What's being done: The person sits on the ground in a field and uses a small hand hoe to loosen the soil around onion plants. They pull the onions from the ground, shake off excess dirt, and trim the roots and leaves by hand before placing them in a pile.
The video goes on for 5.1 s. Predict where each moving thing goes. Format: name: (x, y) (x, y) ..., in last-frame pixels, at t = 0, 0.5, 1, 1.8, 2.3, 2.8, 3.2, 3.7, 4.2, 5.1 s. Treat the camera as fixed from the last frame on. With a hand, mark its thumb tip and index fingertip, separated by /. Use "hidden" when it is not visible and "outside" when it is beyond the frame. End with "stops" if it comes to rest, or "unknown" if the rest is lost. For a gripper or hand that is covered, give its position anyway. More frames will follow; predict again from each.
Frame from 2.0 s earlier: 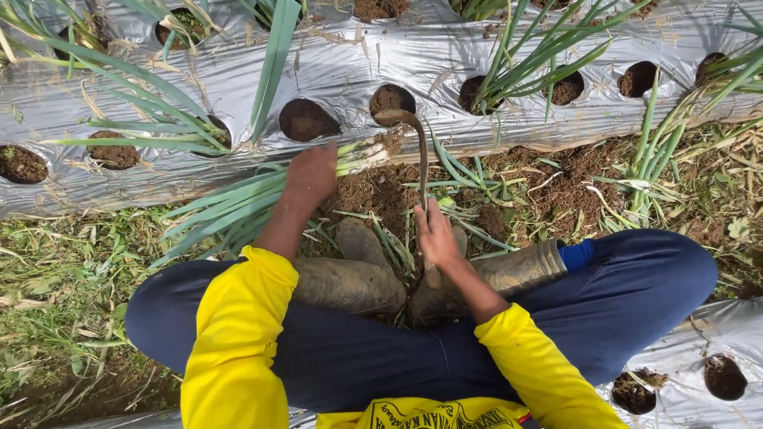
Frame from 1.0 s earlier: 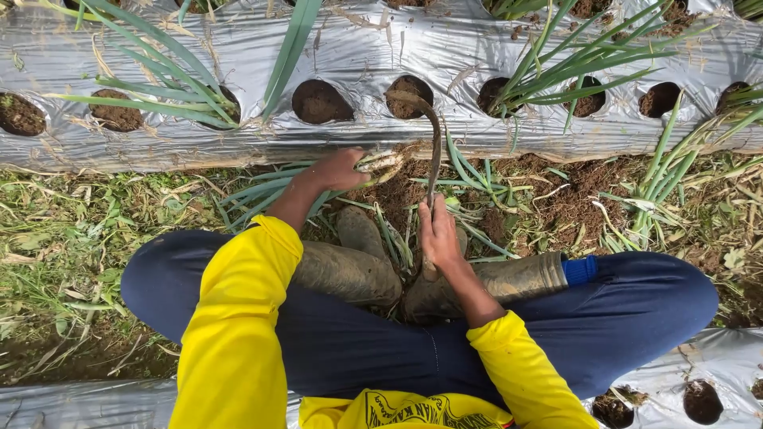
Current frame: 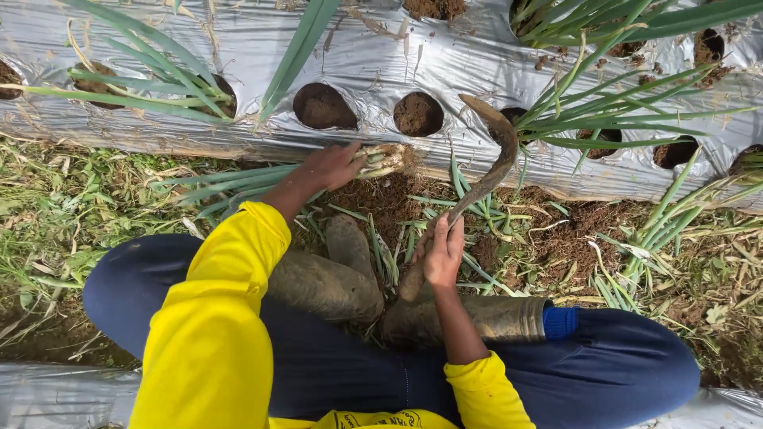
bunch of green onions: (286, 178) (257, 160) (224, 170) (237, 207) (251, 213) (258, 215) (267, 213) (237, 212) (264, 193) (306, 209)
sickle with wooden handle: (477, 193) (457, 190) (462, 207) (400, 244) (430, 248) (419, 240) (400, 265) (410, 256) (389, 285) (389, 285)
left hand: (366, 152)/(356, 141) (384, 171)/(355, 141) (308, 187)/(318, 151) (326, 196)/(313, 150) (329, 202)/(320, 162) (328, 195)/(314, 155) (324, 198)/(309, 156) (314, 197)/(309, 154) (327, 203)/(352, 174) (383, 284)/(386, 262)
right hand: (447, 219)/(435, 222) (431, 224)/(426, 224) (433, 238)/(432, 235) (391, 263)/(396, 254) (404, 263)/(406, 260) (411, 253)/(408, 252) (392, 262)/(396, 261) (404, 263)/(424, 245) (417, 248)/(423, 240) (388, 286)/(390, 249)

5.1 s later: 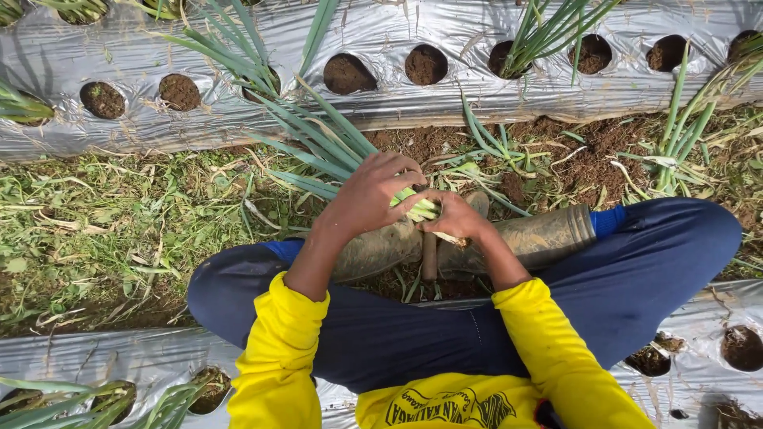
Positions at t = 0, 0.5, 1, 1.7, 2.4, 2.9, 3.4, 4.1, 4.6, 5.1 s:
bunch of green onions: (346, 161) (384, 132) (364, 128) (344, 134) (299, 144) (317, 142) (212, 146) (329, 136) (331, 142) (296, 141)
left hand: (420, 201)/(420, 184) (394, 214)/(396, 181) (417, 165)/(377, 150) (387, 142)/(366, 136) (326, 136)/(323, 146) (349, 144)/(317, 142) (245, 137)/(246, 130) (382, 157)/(343, 131) (364, 150)/(329, 129) (330, 137)/(321, 140)
right hand: (424, 231)/(421, 200) (425, 224)/(423, 189) (437, 179)/(430, 190) (406, 196)/(406, 194) (459, 189)/(459, 189) (433, 179)/(428, 178) (434, 188)/(436, 187) (391, 188)/(390, 172) (402, 197)/(400, 193) (440, 216)/(442, 216)

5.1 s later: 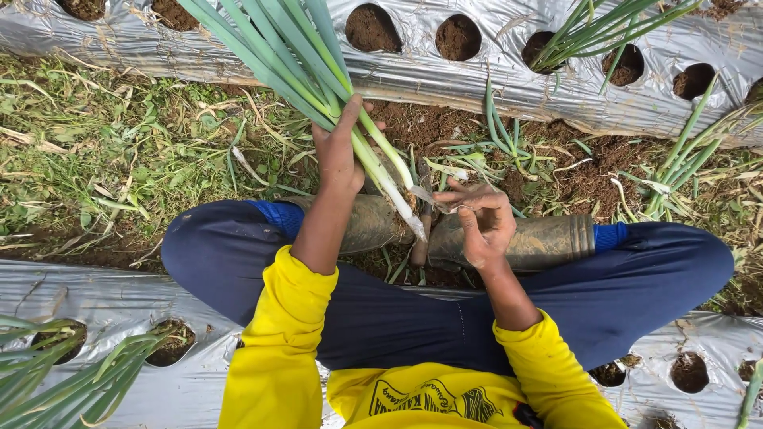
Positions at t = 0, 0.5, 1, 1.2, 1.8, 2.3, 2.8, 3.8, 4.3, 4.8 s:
bunch of green onions: (316, 93) (323, 95) (336, 98) (326, 96) (293, 102) (283, 100) (294, 102) (283, 105) (273, 91) (279, 70)
left hand: (357, 96)/(341, 97) (359, 102)/(345, 105) (371, 105)/(365, 107) (359, 109)/(361, 107) (285, 111)/(332, 112) (276, 113)/(324, 117) (273, 114)/(327, 121) (339, 134)/(337, 114) (305, 112)/(326, 107) (318, 105)/(340, 101)
right hand: (463, 203)/(465, 203) (416, 207)/(422, 188) (421, 215)/(421, 210) (422, 223)/(420, 219) (434, 217)/(433, 211) (418, 215)/(421, 201) (433, 195)/(437, 190) (413, 202)/(417, 196) (441, 180)/(449, 174) (473, 176)/(489, 168)

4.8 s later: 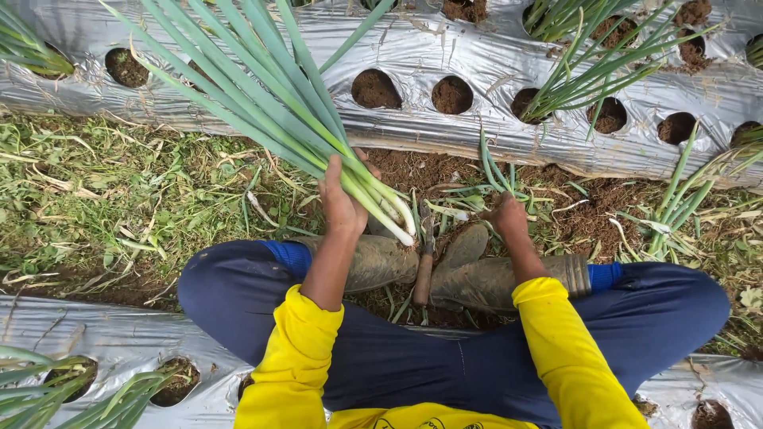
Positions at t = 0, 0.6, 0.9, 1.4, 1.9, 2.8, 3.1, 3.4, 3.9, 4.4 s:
bunch of green onions: (298, 129) (309, 130) (325, 122) (355, 129) (362, 134) (385, 141) (405, 142) (436, 155) (427, 179) (439, 176)
left hand: (331, 158)/(351, 153) (332, 160)/(348, 153) (341, 164)/(361, 144) (387, 180)/(363, 139) (391, 177)/(361, 153) (414, 186)/(371, 151) (421, 193)/(389, 153) (450, 207)/(435, 174) (423, 180)/(389, 164) (445, 222)/(421, 192)
right hand: (480, 217)/(496, 209) (483, 214)/(483, 205) (478, 217)/(481, 211) (485, 217)/(484, 213) (482, 215)/(481, 205) (475, 209)/(478, 195) (459, 196)/(456, 197) (422, 235)/(440, 191) (397, 226)/(423, 218) (422, 228)/(427, 234)

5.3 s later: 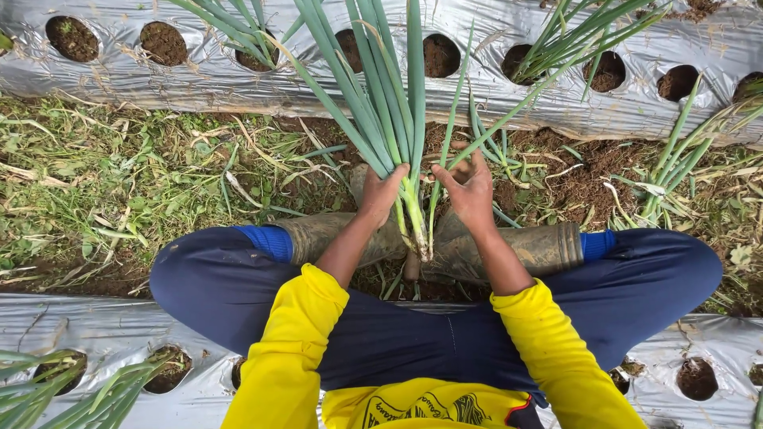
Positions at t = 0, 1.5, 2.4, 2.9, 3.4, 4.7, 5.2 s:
bunch of green onions: (393, 131) (454, 131) (455, 134) (444, 124) (442, 140) (434, 125) (426, 124)
left hand: (409, 170)/(386, 161) (426, 190)/(414, 137) (420, 205)/(410, 153) (381, 161)/(393, 108) (385, 179)/(397, 130) (387, 184)/(385, 123) (375, 181)/(374, 123)
right hand: (437, 169)/(451, 148) (499, 105)/(484, 103) (509, 122)/(495, 117) (497, 119)/(493, 117) (475, 136)/(465, 135) (467, 161)/(450, 150) (479, 158)/(484, 158)

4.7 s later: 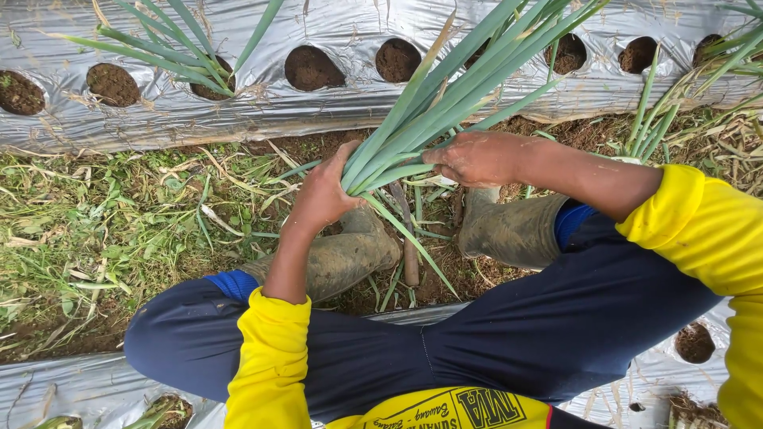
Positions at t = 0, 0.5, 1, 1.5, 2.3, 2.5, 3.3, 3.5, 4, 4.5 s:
bunch of green onions: (405, 137) (398, 137) (403, 143) (412, 145) (427, 137) (427, 139) (426, 149) (426, 148) (396, 130) (399, 148)
left hand: (366, 203)/(356, 142) (354, 201)/(345, 143) (366, 213)/(349, 156) (383, 208)/(361, 153) (389, 178)/(376, 155) (389, 180)/(374, 154) (382, 184)/(372, 161) (380, 185)/(368, 162) (369, 187)/(343, 145) (354, 196)/(337, 152)
right hand: (444, 169)/(425, 159) (454, 166)/(461, 164) (438, 144)/(433, 133) (424, 145)/(422, 134) (426, 163)/(421, 148) (441, 164)/(430, 149) (430, 164)/(426, 162) (436, 158)/(414, 156) (482, 174)/(482, 160) (493, 117)/(482, 88)

